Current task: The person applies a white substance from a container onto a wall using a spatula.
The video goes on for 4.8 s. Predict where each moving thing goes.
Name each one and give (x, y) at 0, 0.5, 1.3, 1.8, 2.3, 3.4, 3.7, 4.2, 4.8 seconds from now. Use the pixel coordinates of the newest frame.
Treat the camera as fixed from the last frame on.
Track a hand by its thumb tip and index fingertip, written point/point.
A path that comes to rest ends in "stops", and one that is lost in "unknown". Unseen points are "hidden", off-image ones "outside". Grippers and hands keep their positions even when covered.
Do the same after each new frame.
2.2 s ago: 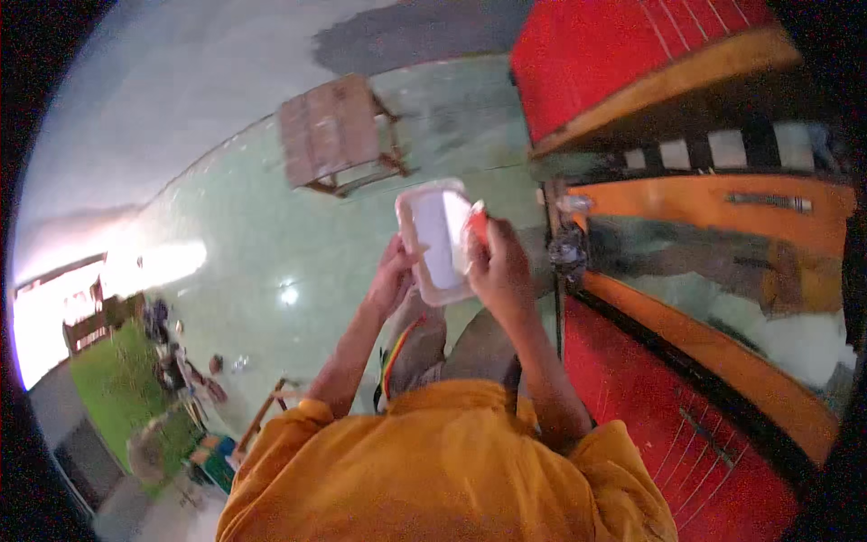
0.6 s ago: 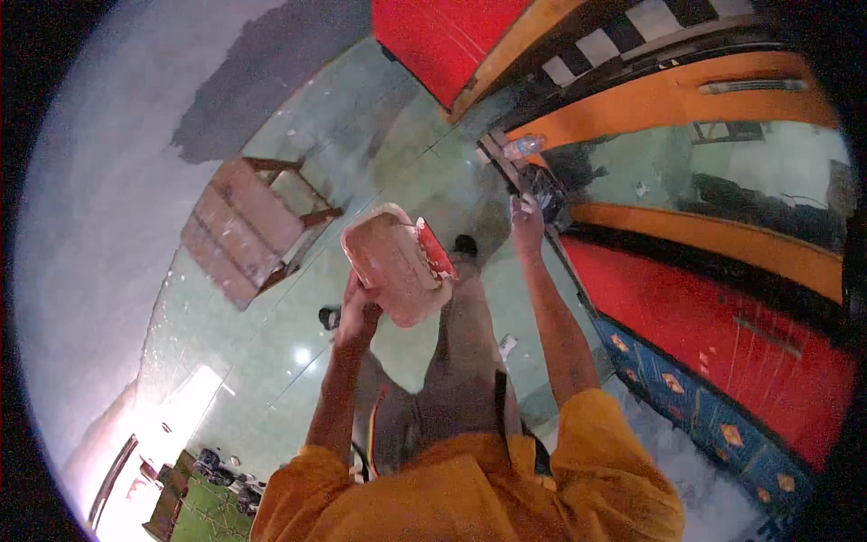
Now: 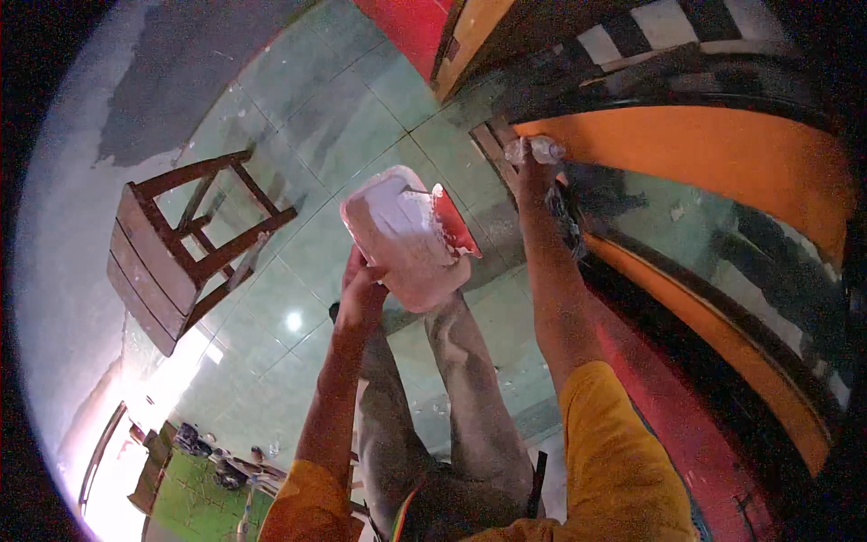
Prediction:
pink rectangular plastic container: (404, 238) (400, 224) (399, 224) (394, 223) (389, 223) (397, 230) (402, 229) (346, 296) (154, 489)
red spatula coated in white putty: (446, 225) (442, 210) (456, 214) (448, 216) (440, 212) (432, 206) (441, 206) (387, 265) (125, 504)
clear plastic water bottle: (536, 150) (544, 182) (446, 338) (439, 339) (440, 336) (553, 154) (560, 150) (556, 157) (556, 157)
left hand: (377, 255)/(377, 225) (374, 249)/(375, 217) (384, 265)/(385, 226) (378, 269)/(377, 224) (378, 270)/(375, 222) (386, 262)/(373, 223) (385, 255)/(381, 227) (326, 345)/(313, 285) (166, 515)/(151, 468)
right hand: (519, 137)/(545, 139) (524, 184)/(560, 172) (412, 336)/(435, 272) (402, 340)/(428, 269) (406, 338)/(425, 272) (532, 142)/(564, 136) (551, 135)/(575, 137) (483, 206)/(496, 171) (137, 515)/(125, 504)

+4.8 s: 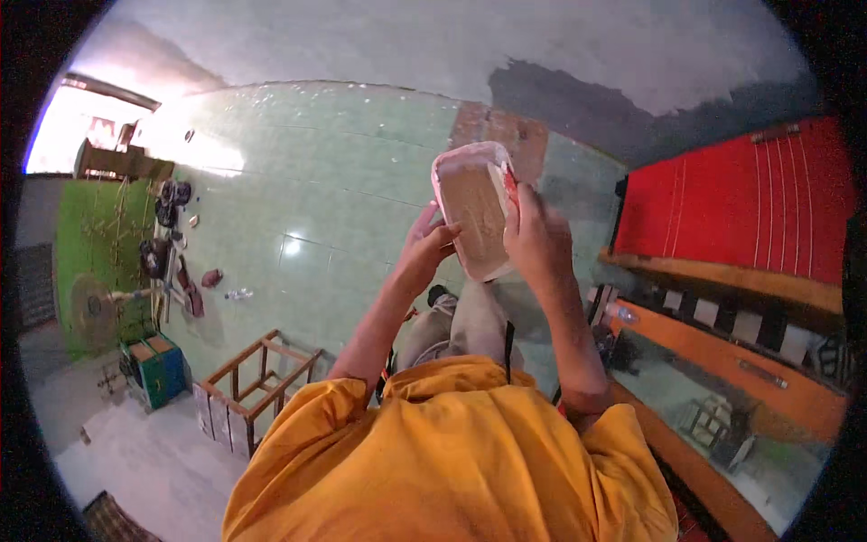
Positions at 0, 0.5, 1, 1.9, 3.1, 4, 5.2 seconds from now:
pink rectangular plastic container: (474, 209) (371, 134) (307, 78) (280, 34) (254, 2) (250, 11) (254, 5)
red spatula coated in white putty: (507, 188) (382, 113) (309, 50) (279, 15) outside outside outside
left hand: (456, 222)/(449, 195) (354, 143)/(360, 137) (289, 85)/(301, 86) (266, 41)/(276, 43) (238, 11)/(252, 10) (236, 17)/(252, 16) (239, 11)/(255, 10)
right hand: (512, 204)/(518, 193) (384, 118)/(394, 113) (311, 50)/(320, 48) (280, 15)/(285, 12) outside outside outside

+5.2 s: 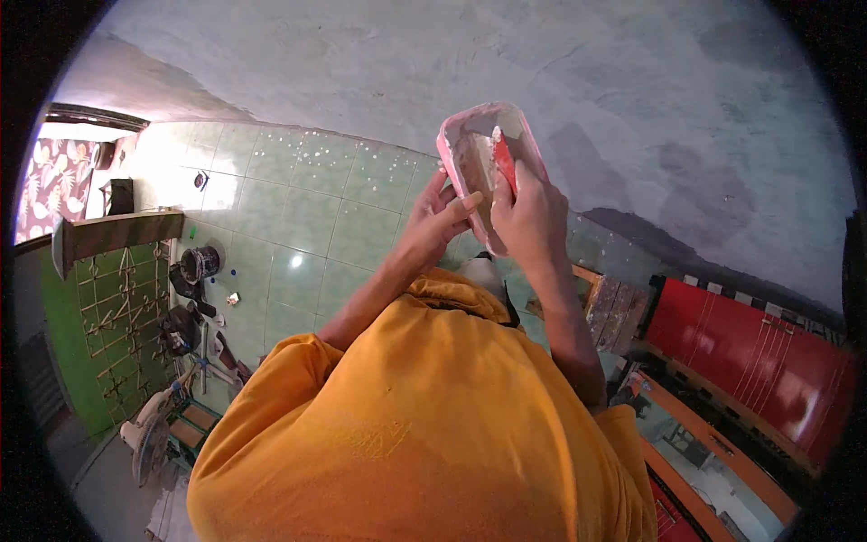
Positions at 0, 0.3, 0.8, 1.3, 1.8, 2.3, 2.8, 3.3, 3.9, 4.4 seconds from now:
red spatula coated in white putty: (500, 161) (530, 157) (522, 156) (506, 170) (513, 172) (512, 177) (519, 172) (505, 182) (507, 177) (503, 175)
right hand: (497, 172)/(508, 174) (528, 170)/(536, 171) (526, 169)/(529, 166) (509, 182)/(520, 183) (517, 182)/(520, 164) (519, 192)/(525, 191) (515, 188)/(526, 190) stops

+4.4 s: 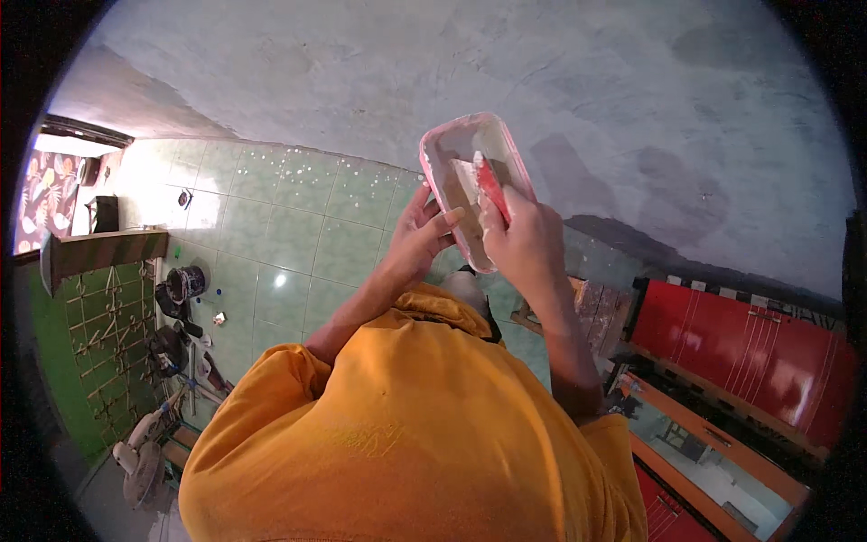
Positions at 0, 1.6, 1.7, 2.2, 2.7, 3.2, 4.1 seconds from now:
red spatula coated in white putty: (484, 186) (488, 180) (497, 182) (482, 186) (482, 177) (470, 189) (490, 167)
right hand: (493, 194)/(502, 198) (489, 191)/(498, 189) (501, 197)/(509, 195) (485, 197)/(496, 199) (490, 185)/(500, 189) (474, 197)/(482, 196) (489, 177)/(500, 178)

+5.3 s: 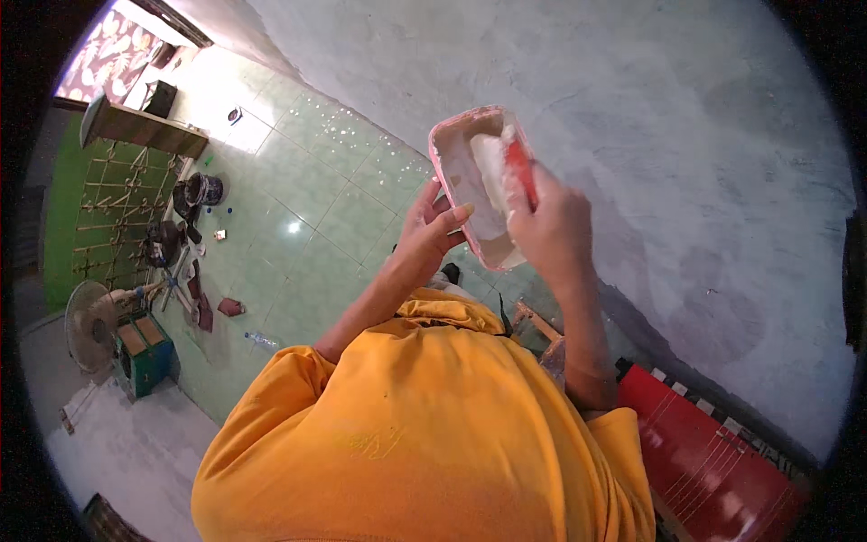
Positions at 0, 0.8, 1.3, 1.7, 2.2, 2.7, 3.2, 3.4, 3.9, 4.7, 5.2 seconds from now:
pink rectangular plastic container: (481, 186) (504, 192) (506, 195) (505, 195) (509, 201) (506, 201) (507, 206) (505, 203) (501, 193) (454, 176) (450, 173)
red spatula coated in white putty: (508, 167) (525, 196) (527, 188) (536, 178) (548, 183) (529, 200) (539, 188) (530, 193) (515, 185) (464, 179) (448, 177)
left hand: (463, 206)/(459, 170) (490, 213)/(474, 179) (493, 217)/(478, 182) (497, 219)/(478, 182) (496, 218)/(480, 188) (496, 218)/(480, 190) (493, 223)/(479, 192) (493, 223)/(479, 189) (482, 214)/(472, 178) (431, 191)/(434, 166) (421, 191)/(430, 164)
right hand: (514, 177)/(524, 180) (532, 204)/(533, 191) (532, 196)/(533, 183) (540, 186)/(544, 184) (549, 193)/(550, 187) (532, 213)/(533, 201) (541, 197)/(546, 193) (532, 202)/(537, 194) (519, 195)/(523, 189) (466, 187)/(477, 184) (448, 185)/(460, 182)

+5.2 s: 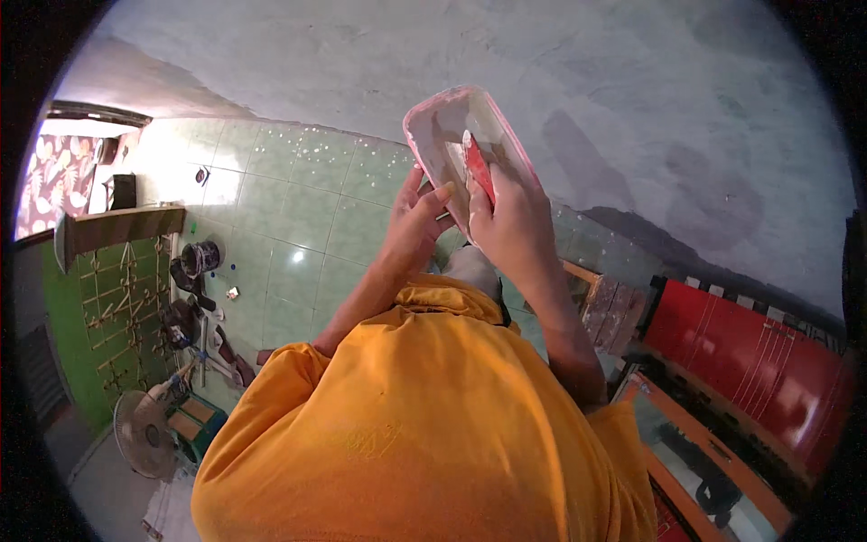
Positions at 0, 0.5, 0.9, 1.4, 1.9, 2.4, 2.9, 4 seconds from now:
pink rectangular plastic container: (466, 159) (486, 174) (483, 174) (488, 180) (489, 179) (493, 181) (485, 178) (489, 174)
red spatula coated in white putty: (473, 165) (473, 164) (522, 161) (507, 183) (510, 166) (533, 144) (518, 151) (585, 151)
left hand: (445, 186)/(439, 155) (463, 202)/(463, 167) (464, 194)/(465, 166) (468, 197)/(469, 173) (470, 199)/(469, 169) (468, 193)/(464, 165) (465, 193)/(459, 160) (463, 185)/(456, 153)
right hand: (477, 174)/(486, 167) (493, 180)/(495, 176) (526, 182)/(530, 180) (512, 186)/(521, 169) (514, 177)/(518, 175) (535, 153)/(540, 155) (519, 161)/(527, 160) (598, 150)/(597, 150)

